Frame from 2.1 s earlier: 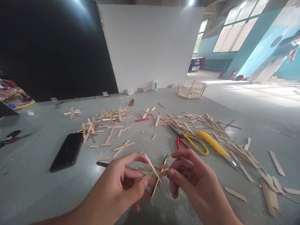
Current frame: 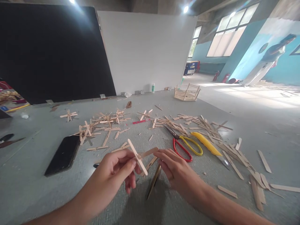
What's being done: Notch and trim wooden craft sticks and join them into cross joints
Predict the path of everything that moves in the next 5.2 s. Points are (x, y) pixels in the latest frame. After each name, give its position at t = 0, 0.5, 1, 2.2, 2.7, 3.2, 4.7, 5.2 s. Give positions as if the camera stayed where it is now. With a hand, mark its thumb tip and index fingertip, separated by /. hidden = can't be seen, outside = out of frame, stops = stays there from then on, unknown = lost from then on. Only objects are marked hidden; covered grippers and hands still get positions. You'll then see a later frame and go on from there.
wooden craft stick cross joint: (138, 157) (146, 178) (148, 180) (155, 196) (150, 183) (154, 192) hidden hidden
notched wooden craft stick: (151, 163) hidden hidden (148, 193) hidden hidden hidden hidden
slim gold and black craft knife: (154, 181) (161, 198) (159, 204) stops
left hand: (141, 158)/(142, 170) (148, 166)/(144, 187) (147, 173)/(146, 185) (149, 193)/(152, 195) (146, 182)/(150, 191) (144, 193)/(152, 202) unknown
right hand: (160, 160)/(152, 158) (171, 176)/(160, 180) (179, 181)/(171, 191) (156, 181)/(153, 184) (171, 184)/(170, 186) (146, 211)/(142, 203) unknown

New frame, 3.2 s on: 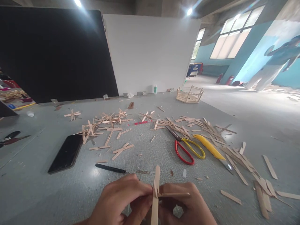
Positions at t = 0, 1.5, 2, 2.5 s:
wooden craft stick cross joint: (156, 194) hidden hidden (154, 184)

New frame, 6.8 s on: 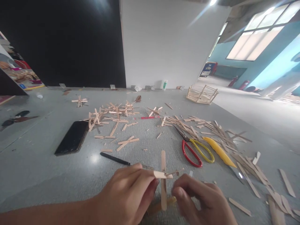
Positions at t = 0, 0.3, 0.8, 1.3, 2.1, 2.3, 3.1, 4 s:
wooden craft stick cross joint: (164, 177) (165, 176) (169, 184) (170, 192) (164, 193) (164, 193) (171, 178) (171, 188)
notched wooden craft stick: (161, 175) (165, 174) (162, 193) (160, 197) (155, 192) (155, 192) (162, 179) (166, 198)
left hand: (151, 180)/(156, 191) (161, 175)/(153, 194) (166, 177)/(161, 195) (171, 185)/(161, 190) (161, 216)/(173, 183) (160, 212)/(177, 183) (163, 180)/(164, 178) (181, 194)/(168, 206)
right hand: (171, 186)/(177, 203) (172, 186)/(172, 162) (169, 182)/(170, 182) (171, 191)/(173, 196) (173, 196)/(170, 199) (173, 195)/(169, 200) (178, 177)/(174, 183) (175, 187)/(170, 186)

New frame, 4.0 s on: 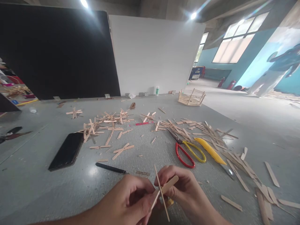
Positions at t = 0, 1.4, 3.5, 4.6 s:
wooden craft stick cross joint: (160, 190) (153, 187) (160, 200) (153, 185)
left hand: (165, 193)/(160, 209) (155, 192)/(152, 218) (156, 202)/outside (142, 193)/(151, 197)
right hand: (164, 188)/(160, 188) (165, 183)/(157, 179) (161, 170)/(153, 176) (151, 193)/(152, 206)

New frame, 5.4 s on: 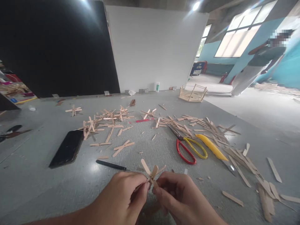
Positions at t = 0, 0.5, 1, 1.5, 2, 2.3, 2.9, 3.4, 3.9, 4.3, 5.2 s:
wooden craft stick cross joint: (151, 179) (152, 179) (151, 181) (151, 181) (155, 177) (156, 178) (158, 172) (158, 177) (155, 191) (153, 180) (156, 194)
left hand: (146, 183)/(140, 202) (147, 180)/(149, 191) (150, 182)/(147, 197) (151, 182)/(149, 200) (147, 178)/(156, 177) (148, 180)/(160, 181) (158, 181)/(153, 188) (158, 182)/(155, 166) (157, 184)/(155, 187) (155, 170)/(151, 180) (160, 184)/(154, 196)
right hand: (147, 193)/(154, 200) (163, 169)/(161, 166) (161, 191)/(154, 186) (165, 187)/(160, 176) (160, 171)/(160, 185) (162, 171)/(161, 184) (157, 178)/(152, 185) (150, 189)/(154, 200) (150, 199)/(145, 216) (169, 183)/(165, 177) (165, 194)/(158, 197)

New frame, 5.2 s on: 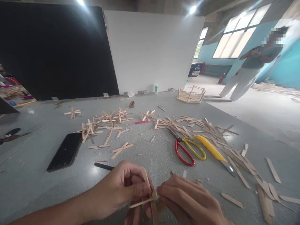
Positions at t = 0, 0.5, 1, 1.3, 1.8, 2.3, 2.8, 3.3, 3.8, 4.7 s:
wooden craft stick cross joint: (153, 197) (151, 183) (150, 175) (150, 173) (151, 174) (151, 176) (150, 173) (152, 179) stops
left hand: (156, 186)/(151, 199) (150, 172)/(148, 185) (148, 166)/(149, 171) (145, 166)/(148, 168) (149, 171)/(148, 180) (149, 176)/(147, 189) (148, 175)/(144, 196) (150, 182)/(140, 207) (150, 179)/(142, 205) (152, 180)/(146, 198)
right hand: (163, 197)/(155, 200) (148, 192)/(154, 200) (162, 182)/(158, 190) (161, 176)/(158, 184) (161, 173)/(158, 182) (161, 172)/(158, 181) (163, 170)/(160, 172) unknown

